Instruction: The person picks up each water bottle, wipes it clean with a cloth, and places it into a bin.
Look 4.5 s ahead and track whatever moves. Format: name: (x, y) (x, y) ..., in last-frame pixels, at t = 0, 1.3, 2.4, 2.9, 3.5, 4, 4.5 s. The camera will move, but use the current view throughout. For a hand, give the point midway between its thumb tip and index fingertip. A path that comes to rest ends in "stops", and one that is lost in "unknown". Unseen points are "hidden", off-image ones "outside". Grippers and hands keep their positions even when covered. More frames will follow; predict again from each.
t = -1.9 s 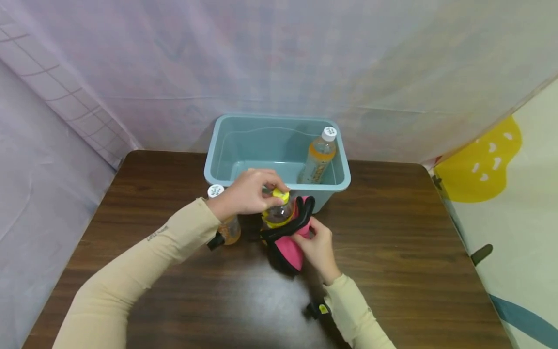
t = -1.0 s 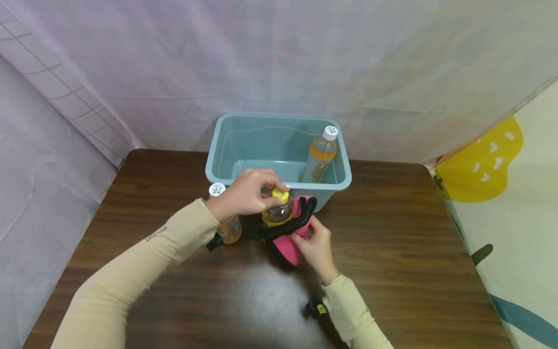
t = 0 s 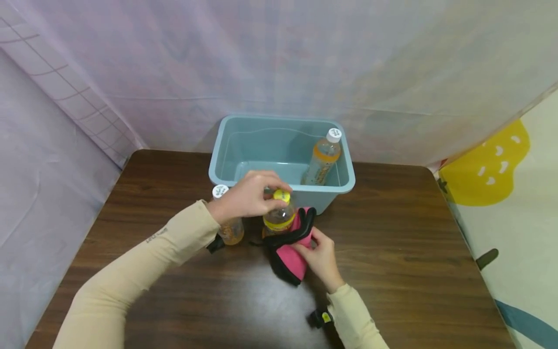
pink cloth with black trim: (292, 247) (291, 230) (291, 231) (293, 223) (286, 244) (290, 238) (292, 223)
right hand: (301, 234) (300, 220) (302, 220) (301, 213) (297, 234) (300, 225) (300, 208)

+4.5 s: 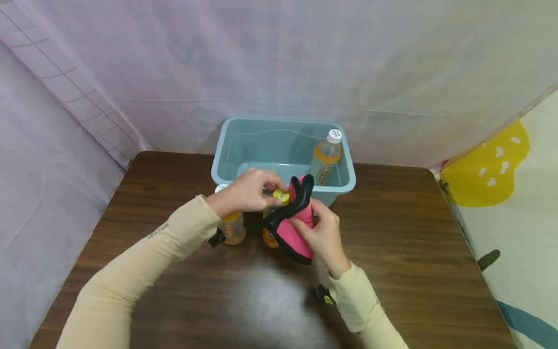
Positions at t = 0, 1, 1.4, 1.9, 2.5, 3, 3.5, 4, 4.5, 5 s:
yellow-capped drink bottle: (271, 214) (278, 222) (277, 217) (277, 223) stops
pink cloth with black trim: (293, 223) (288, 246) (293, 230) (323, 237) (368, 273) (361, 273) (358, 263) stops
right hand: (301, 208) (298, 232) (304, 218) (335, 227) (369, 251) (359, 259) (359, 256) (360, 253) (373, 228) (359, 192)

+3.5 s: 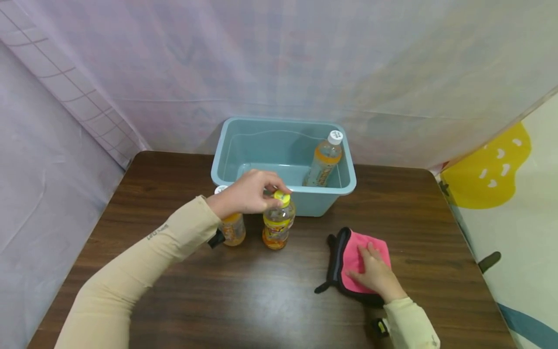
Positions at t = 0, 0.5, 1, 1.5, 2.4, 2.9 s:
right hand: (359, 257) (361, 254) (374, 230) (360, 193) (343, 192) (343, 192)

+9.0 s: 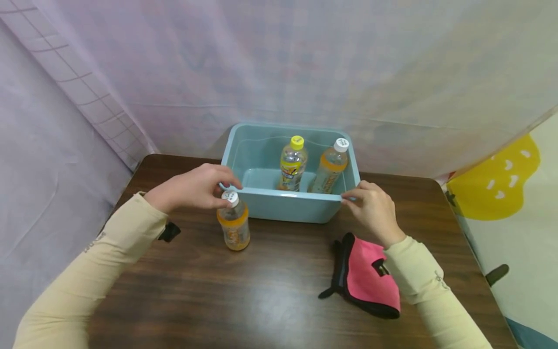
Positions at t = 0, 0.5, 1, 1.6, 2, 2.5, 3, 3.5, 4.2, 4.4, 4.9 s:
right hand: (348, 199) (348, 199) (350, 199) (381, 218) (381, 238) (371, 252) (366, 259) (364, 261) stops

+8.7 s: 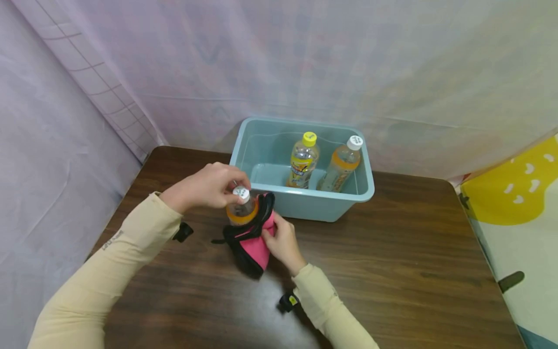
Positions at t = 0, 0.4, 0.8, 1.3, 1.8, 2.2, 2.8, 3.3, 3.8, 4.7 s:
white-capped bottle with orange label: (242, 214) (237, 201) (237, 208) (243, 217) (240, 212) (237, 203) (242, 218) (243, 217) (236, 207) (243, 217)
pink cloth with black trim: (252, 238) (251, 220) (249, 225) (251, 246) (251, 229) (250, 221) (251, 244) (251, 244) (251, 223) (249, 243)
right hand: (272, 222) (266, 207) (264, 213) (270, 232) (269, 219) (264, 208) (271, 229) (271, 229) (266, 209) (266, 230)

